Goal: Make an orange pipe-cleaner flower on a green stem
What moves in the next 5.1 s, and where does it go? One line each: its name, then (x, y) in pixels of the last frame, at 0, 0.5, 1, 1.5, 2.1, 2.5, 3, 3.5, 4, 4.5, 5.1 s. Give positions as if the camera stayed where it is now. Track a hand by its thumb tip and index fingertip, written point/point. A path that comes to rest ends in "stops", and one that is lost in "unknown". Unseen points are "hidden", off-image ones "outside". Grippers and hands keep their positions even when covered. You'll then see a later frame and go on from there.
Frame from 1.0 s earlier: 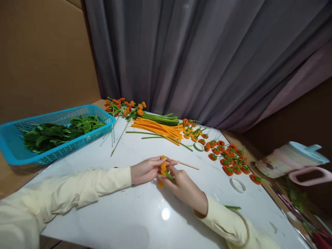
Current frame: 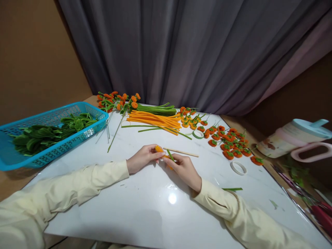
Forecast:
coiled orange pipe cleaner: (163, 156) (165, 158) (160, 146) (156, 138) (156, 139) (159, 141) (158, 141) (160, 145) (159, 143) (162, 146) (160, 144)
green pipe cleaner stem: (195, 182) (190, 179) (186, 178) (187, 177) (187, 178) (187, 178) (186, 176) stops
left hand: (167, 154)/(164, 155) (166, 155)/(166, 155) (160, 144)/(162, 144) (155, 138)/(156, 137) (155, 138)/(156, 138) (159, 141)/(163, 141) (157, 140)/(162, 142) (161, 144)/(165, 146) (159, 141)/(163, 144) (163, 144)/(167, 147) (161, 140)/(164, 146)
right hand: (164, 158)/(165, 165) (165, 156)/(165, 166) (170, 148)/(167, 160) (170, 153)/(164, 154) (168, 153)/(163, 155) (167, 155)/(164, 157) (170, 157)/(165, 160) (167, 155)/(163, 160) (167, 158)/(166, 167) (166, 158)/(166, 166) (166, 159)/(163, 167)

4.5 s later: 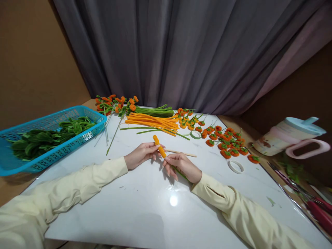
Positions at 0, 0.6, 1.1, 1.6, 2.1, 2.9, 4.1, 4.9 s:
green pipe cleaner stem: (183, 176) (183, 175) (181, 176) (178, 176) stops
left hand: (161, 145)/(165, 148) (159, 141)/(162, 147) (158, 139)/(164, 144) (159, 140)/(161, 144) (160, 139)/(162, 142) (159, 137)/(163, 143) stops
right hand: (164, 158)/(164, 167) (163, 160)/(162, 168) (162, 157)/(161, 166) stops

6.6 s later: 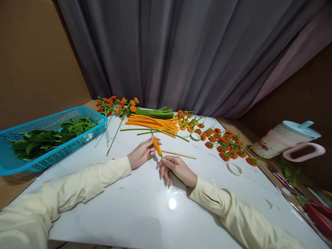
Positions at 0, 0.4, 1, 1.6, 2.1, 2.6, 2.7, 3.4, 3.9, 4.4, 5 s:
coiled orange pipe cleaner: (157, 147) (158, 145) (159, 144) (159, 145) (158, 145) (151, 145) (149, 144) (149, 150) (152, 155) (149, 160) (154, 164)
green pipe cleaner stem: (176, 176) (175, 176) (175, 176) (176, 175) (176, 175) (169, 171) (166, 169) (159, 170) (167, 164) (140, 198) (144, 191)
left hand: (155, 136)/(159, 140) (158, 138)/(161, 141) (158, 139)/(161, 142) (157, 138)/(160, 142) (156, 139)/(159, 141) (148, 128)/(152, 136) (146, 127)/(150, 135) (153, 133)/(154, 141) (155, 137)/(155, 145) (161, 143)/(157, 153) (166, 149)/(161, 159)
right hand: (161, 159)/(161, 166) (160, 159)/(159, 165) (161, 157)/(160, 163) (162, 156)/(163, 165) (162, 156)/(162, 166) (158, 161)/(159, 165) (158, 164)/(158, 169) (158, 170)/(158, 174) (176, 160)/(170, 162) (169, 152)/(164, 144) (171, 151)/(169, 150)

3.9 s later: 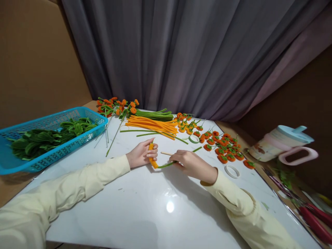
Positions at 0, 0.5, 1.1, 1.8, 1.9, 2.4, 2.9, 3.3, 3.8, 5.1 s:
coiled orange pipe cleaner: (151, 156) (148, 161) (153, 165) (152, 162) (152, 162) (154, 164) (155, 165) (158, 166) (159, 165) (161, 162)
green pipe cleaner stem: (166, 165) (138, 200) (142, 193) (165, 150) (165, 150) (167, 157) (167, 158) (169, 157) (173, 162) (182, 158)
left hand: (155, 139)/(154, 147) (160, 144)/(157, 154) (165, 151)/(160, 161) (164, 150)/(162, 158) (164, 150)/(163, 158) (165, 149)/(167, 163) (166, 151)/(165, 166) (167, 152)/(166, 166) (164, 148)/(167, 163) (166, 158)/(166, 163)
right hand: (174, 162)/(169, 164) (168, 153)/(164, 146) (170, 153)/(168, 152) (191, 146)/(188, 148) (186, 149)/(183, 147) (173, 156)/(167, 157) (179, 156)/(169, 157) (180, 156)/(170, 157) (165, 166)/(161, 162) (173, 157)/(166, 158)

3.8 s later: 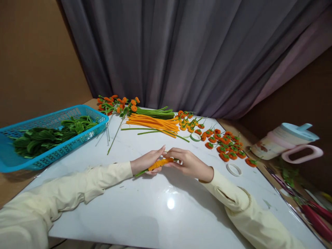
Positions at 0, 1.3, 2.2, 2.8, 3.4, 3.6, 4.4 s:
green pipe cleaner stem: (175, 160) (183, 156) (192, 154) (193, 154) (192, 155) (192, 155) (191, 158)
left hand: (165, 146)/(169, 161) (168, 156)/(167, 161) (169, 156)/(166, 161) (169, 157)/(165, 160) (169, 159)/(165, 163) (169, 160)/(164, 164) (169, 163)/(166, 163)
right hand: (167, 164)/(163, 160) (175, 156)/(167, 156) (173, 159)/(167, 159) (172, 159)/(168, 160) (175, 162)/(168, 163) (175, 162)/(168, 164) (168, 164)/(168, 164)

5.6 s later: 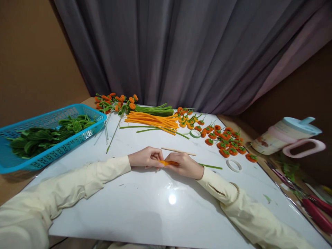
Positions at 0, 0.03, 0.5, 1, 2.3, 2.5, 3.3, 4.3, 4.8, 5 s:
coiled orange pipe cleaner: (167, 163) (167, 163) (167, 164) (164, 164) (154, 160) (154, 160) (151, 158) (149, 157) stops
green pipe cleaner stem: (189, 163) (189, 163) (189, 163) (177, 161) (173, 155) (171, 156) (165, 157) (164, 156) stops
left hand: (166, 166)/(163, 164) (166, 166)/(162, 164) (166, 167)/(162, 164) (165, 168)/(164, 164) (168, 149)/(166, 159) (167, 148)/(163, 158) (165, 147)/(157, 157) (161, 145)/(152, 153) (159, 142)/(150, 150) (158, 142)/(149, 150)
right hand: (165, 165)/(164, 165) (165, 166)/(164, 166) (165, 167)/(164, 168) (165, 168)/(165, 167) (181, 158)/(177, 161) (181, 167)/(169, 167) (156, 182)/(158, 180) (154, 178)/(154, 177) (156, 179)/(160, 187) (155, 179)/(160, 187)

